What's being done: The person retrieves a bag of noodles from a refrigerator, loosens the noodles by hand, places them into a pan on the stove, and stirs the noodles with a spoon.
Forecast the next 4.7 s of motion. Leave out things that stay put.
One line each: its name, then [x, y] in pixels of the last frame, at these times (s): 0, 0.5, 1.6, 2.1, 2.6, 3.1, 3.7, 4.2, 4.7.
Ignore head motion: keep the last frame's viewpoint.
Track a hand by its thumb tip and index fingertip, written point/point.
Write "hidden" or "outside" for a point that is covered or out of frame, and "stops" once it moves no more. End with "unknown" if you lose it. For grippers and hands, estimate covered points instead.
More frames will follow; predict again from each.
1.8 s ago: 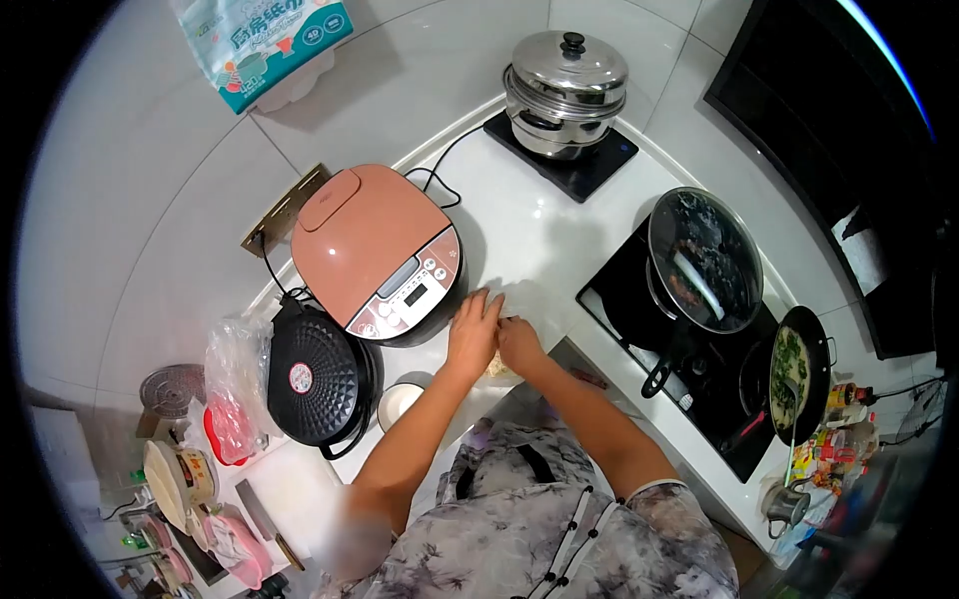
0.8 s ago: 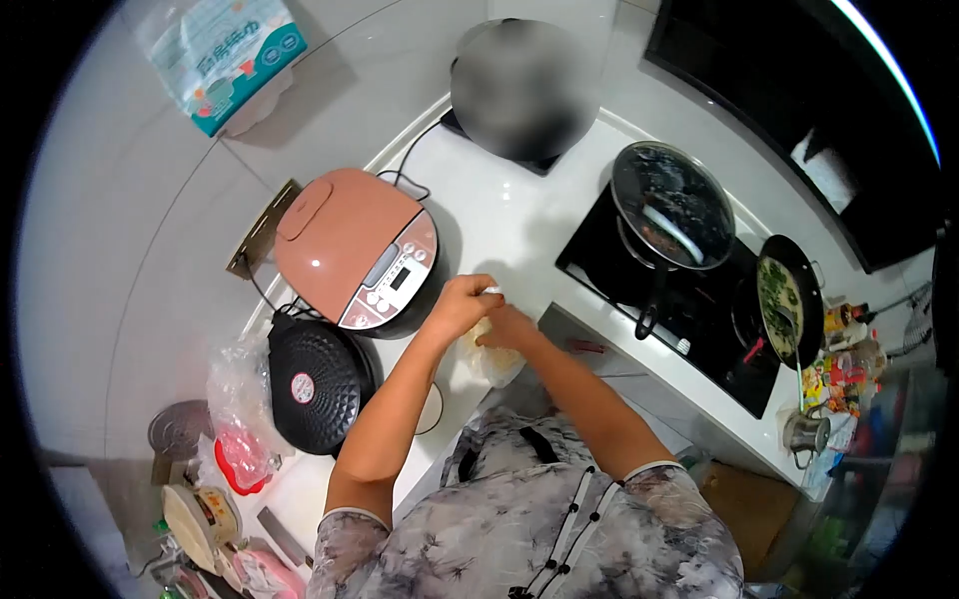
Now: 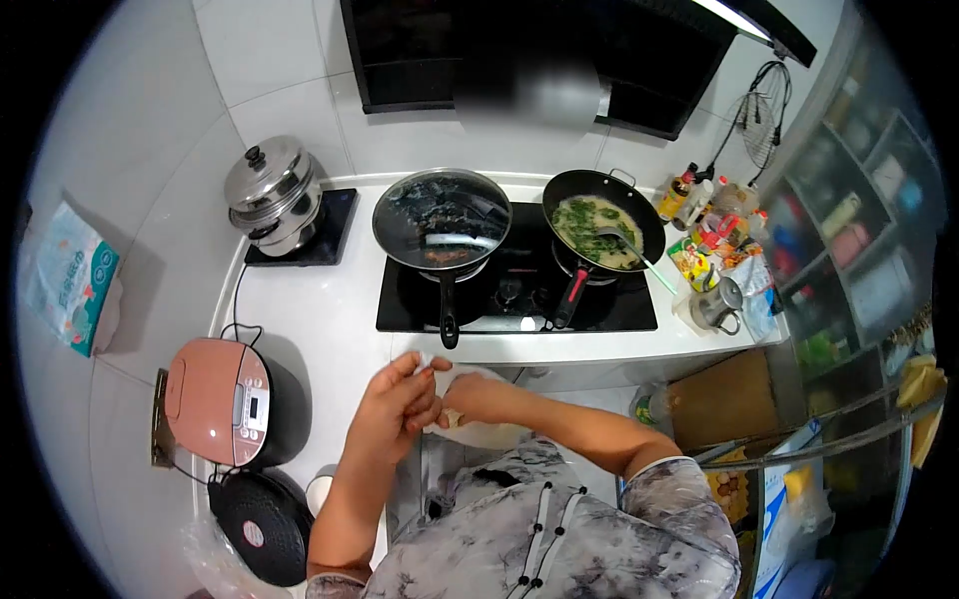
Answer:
translucent plastic noodle bag: [477, 422] [605, 316] [630, 217] [649, 187] [663, 184] [682, 169] [684, 166] [693, 164] [640, 174]
handful of pale noodles: hidden hidden [580, 155] [650, 106] [634, 169] [608, 203] [618, 201] [614, 213] [614, 213]
left hand: [429, 370]/[446, 365] [594, 235]/[589, 208] [593, 124]/[570, 110] [617, 107]/[600, 95] [637, 101]/[628, 88] [661, 87]/[651, 76] [664, 86]/[656, 77] [676, 89]/[669, 82] [664, 87]/[652, 81]
right hand: [463, 417]/[447, 412] [565, 311]/[546, 302] [581, 152]/[566, 140] [657, 86]/[648, 79] [636, 149]/[632, 139] [615, 178]/[609, 169] [626, 173]/[623, 166] [635, 190]/[624, 174] [643, 170]/[640, 177]

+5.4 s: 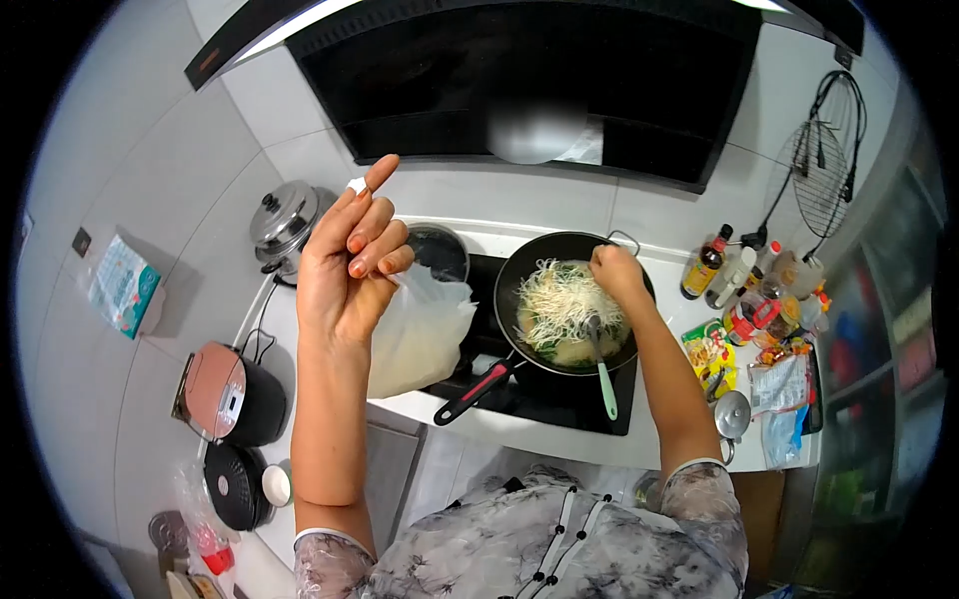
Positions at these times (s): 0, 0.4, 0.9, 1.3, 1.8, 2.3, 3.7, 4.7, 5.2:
translucent plastic noodle bag: [417, 332] [429, 317] [420, 381] [455, 383] [462, 378] [468, 327] [453, 341] [310, 482] [260, 461]
handful of pale noodles: hidden [435, 328] [466, 374] [486, 368] [487, 330] [484, 165] [604, 252] [562, 308] [562, 308]
left hand: [357, 188]/[391, 161] [337, 269]/[379, 231] [314, 367]/[346, 324] [347, 371]/[380, 327] [390, 290]/[422, 259] [386, 231]/[402, 201] [314, 253]/[359, 194] [218, 483]/[220, 463] [199, 443]/[204, 451]
right hand: [591, 266]/[592, 265] [465, 348]/[436, 316] [475, 387]/[437, 361] [454, 370]/[442, 357] [435, 325]/[422, 312] [492, 118]/[479, 113] [606, 227]/[603, 224] [279, 444]/[280, 443] [253, 434]/[251, 400]

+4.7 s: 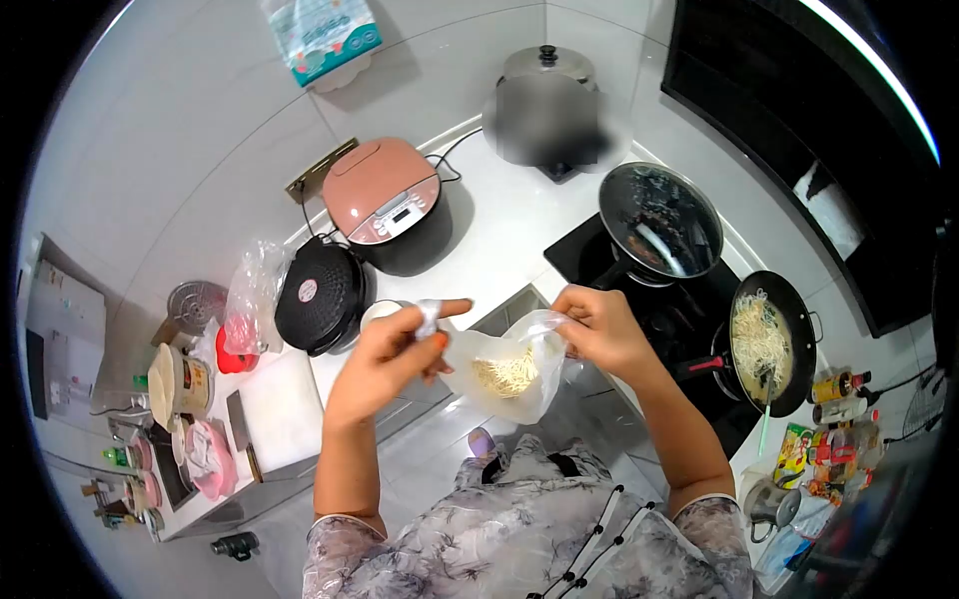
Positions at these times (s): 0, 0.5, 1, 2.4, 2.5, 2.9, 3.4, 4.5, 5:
translucent plastic noodle bag: [505, 368] [446, 308] [411, 297] [478, 251] stops
ladle with mint green handle: [767, 409] [767, 409] [767, 409] [767, 409] [767, 409] [767, 409] [780, 406] [808, 346] [775, 325]
left hand: [445, 336]/[459, 305] [415, 255]/[414, 269] [354, 233]/[356, 238] [432, 259]/[431, 251] [432, 280]/[435, 274] [523, 474]/[520, 476] [612, 470]/[614, 466] [703, 395]/[716, 380] [691, 385]/[707, 370]
right hand: [562, 323]/[559, 321] [490, 282]/[504, 239] [441, 305]/[441, 283] [562, 484]/[562, 485] [563, 481]/[562, 483] [718, 471]/[711, 474] [785, 425]/[785, 420] [811, 378]/[813, 373] [776, 355]/[777, 353]

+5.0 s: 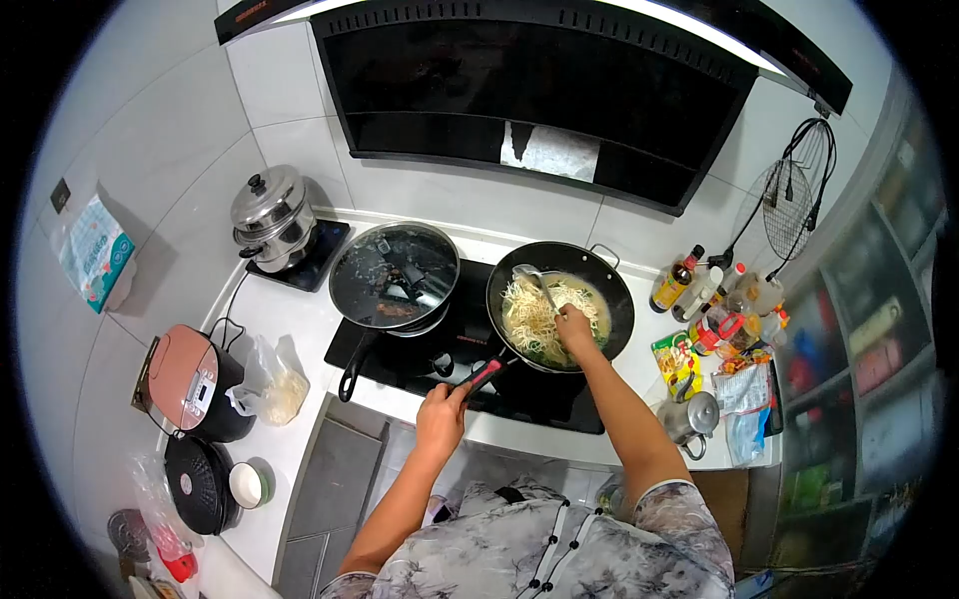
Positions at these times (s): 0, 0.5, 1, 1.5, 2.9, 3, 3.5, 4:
ladle with mint green handle: [545, 291] [576, 318] [587, 342] [586, 307] [587, 300] [586, 316] [571, 324] [594, 312]
right hand: [558, 316]/[563, 312] [612, 342]/[605, 329] [603, 368]/[603, 367] [614, 331]/[612, 318] [605, 319]/[604, 316] [607, 331]/[606, 328] [599, 345]/[599, 342] [621, 334]/[618, 327]

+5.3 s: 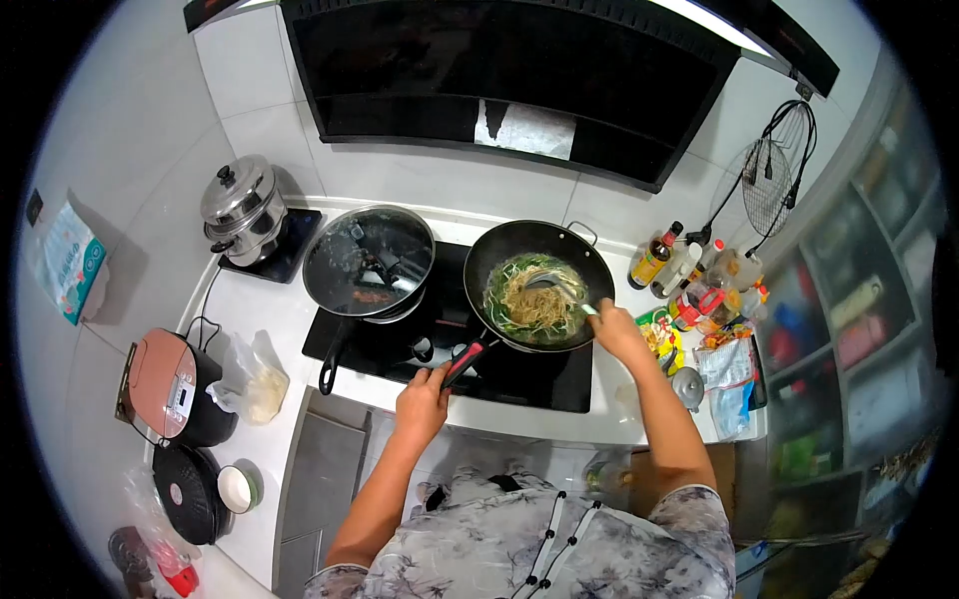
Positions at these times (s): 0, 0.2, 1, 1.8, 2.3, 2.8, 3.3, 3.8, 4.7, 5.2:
ladle with mint green handle: [565, 294] [579, 309] [542, 293] [559, 285] [546, 282] [580, 313] [556, 297] [570, 302] [579, 291] [588, 325]
left hand: [447, 391]/[449, 366] [447, 391]/[445, 365] [446, 391]/[442, 367] [447, 393]/[442, 368] [444, 394]/[436, 369] [443, 394]/[435, 370] [442, 396]/[434, 372] [442, 394]/[434, 371] [429, 380]/[426, 371] [439, 385]/[432, 380]
right hand: [593, 317]/[598, 315] [605, 325]/[614, 326] [572, 312]/[576, 317] [585, 306]/[590, 311] [576, 308]/[578, 310] [620, 333]/[622, 324] [574, 317]/[574, 315] [594, 313]/[598, 307] [621, 319]/[620, 311] [628, 339]/[638, 337]

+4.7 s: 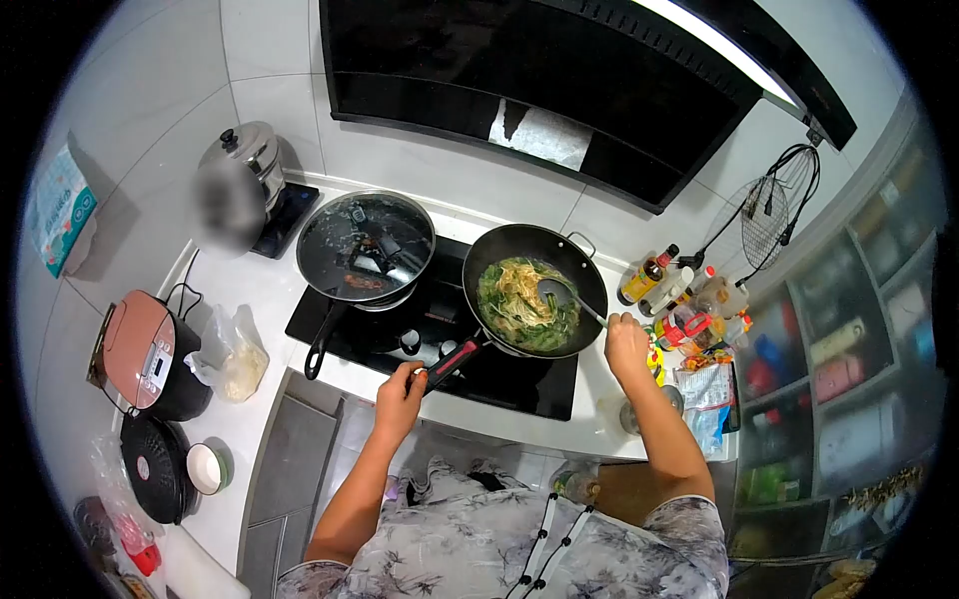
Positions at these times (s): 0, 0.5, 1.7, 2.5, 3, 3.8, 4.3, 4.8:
ladle with mint green handle: [578, 301] [585, 335] [562, 293] [587, 333] [555, 287] [533, 300] [533, 308] [536, 309]
left hand: [424, 374]/[420, 366] [433, 380]/[425, 375] [434, 381]/[423, 391] [432, 381]/[422, 393] [431, 381]/[425, 389] [432, 381]/[425, 391] [426, 383]/[423, 394] [407, 392]/[408, 408]
right hand: [616, 333]/[616, 325] [623, 353]/[632, 351] [576, 311]/[583, 310] [623, 353]/[629, 348] [578, 308]/[584, 306] [564, 324]/[570, 319] [564, 338]/[572, 332] [560, 340]/[569, 338]

